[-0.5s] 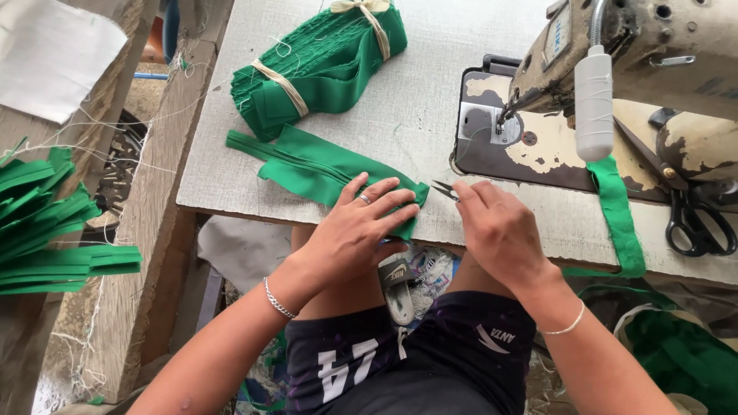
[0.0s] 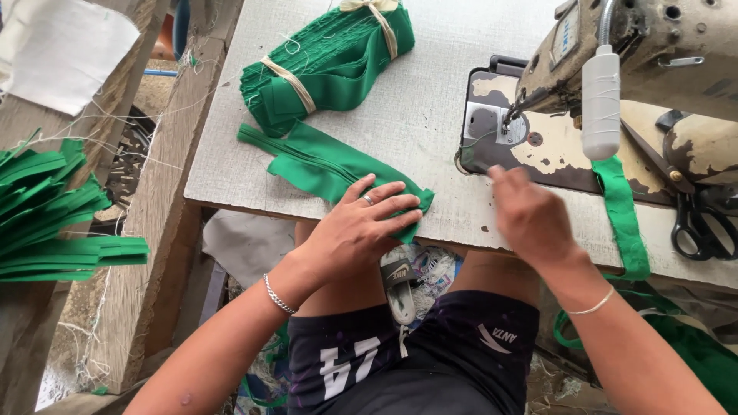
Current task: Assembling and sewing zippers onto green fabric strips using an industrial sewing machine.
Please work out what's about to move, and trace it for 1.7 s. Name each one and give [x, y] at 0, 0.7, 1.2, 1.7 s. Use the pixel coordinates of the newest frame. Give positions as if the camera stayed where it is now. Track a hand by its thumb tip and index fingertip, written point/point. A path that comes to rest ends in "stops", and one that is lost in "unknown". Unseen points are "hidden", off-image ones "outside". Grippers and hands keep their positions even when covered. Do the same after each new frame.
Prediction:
green fabric strip with zipper: [339, 172] [374, 198] [372, 211] [363, 216]
blue-handled thread snips: [490, 172] [547, 187] stops
left hand: [403, 244]/[418, 216] [441, 237]/[441, 197] [337, 253]/[354, 197] [227, 233]/[216, 220]
right hand: [504, 185]/[495, 173] [457, 233]/[471, 201] [461, 235]/[467, 202] [443, 240]/[425, 225]

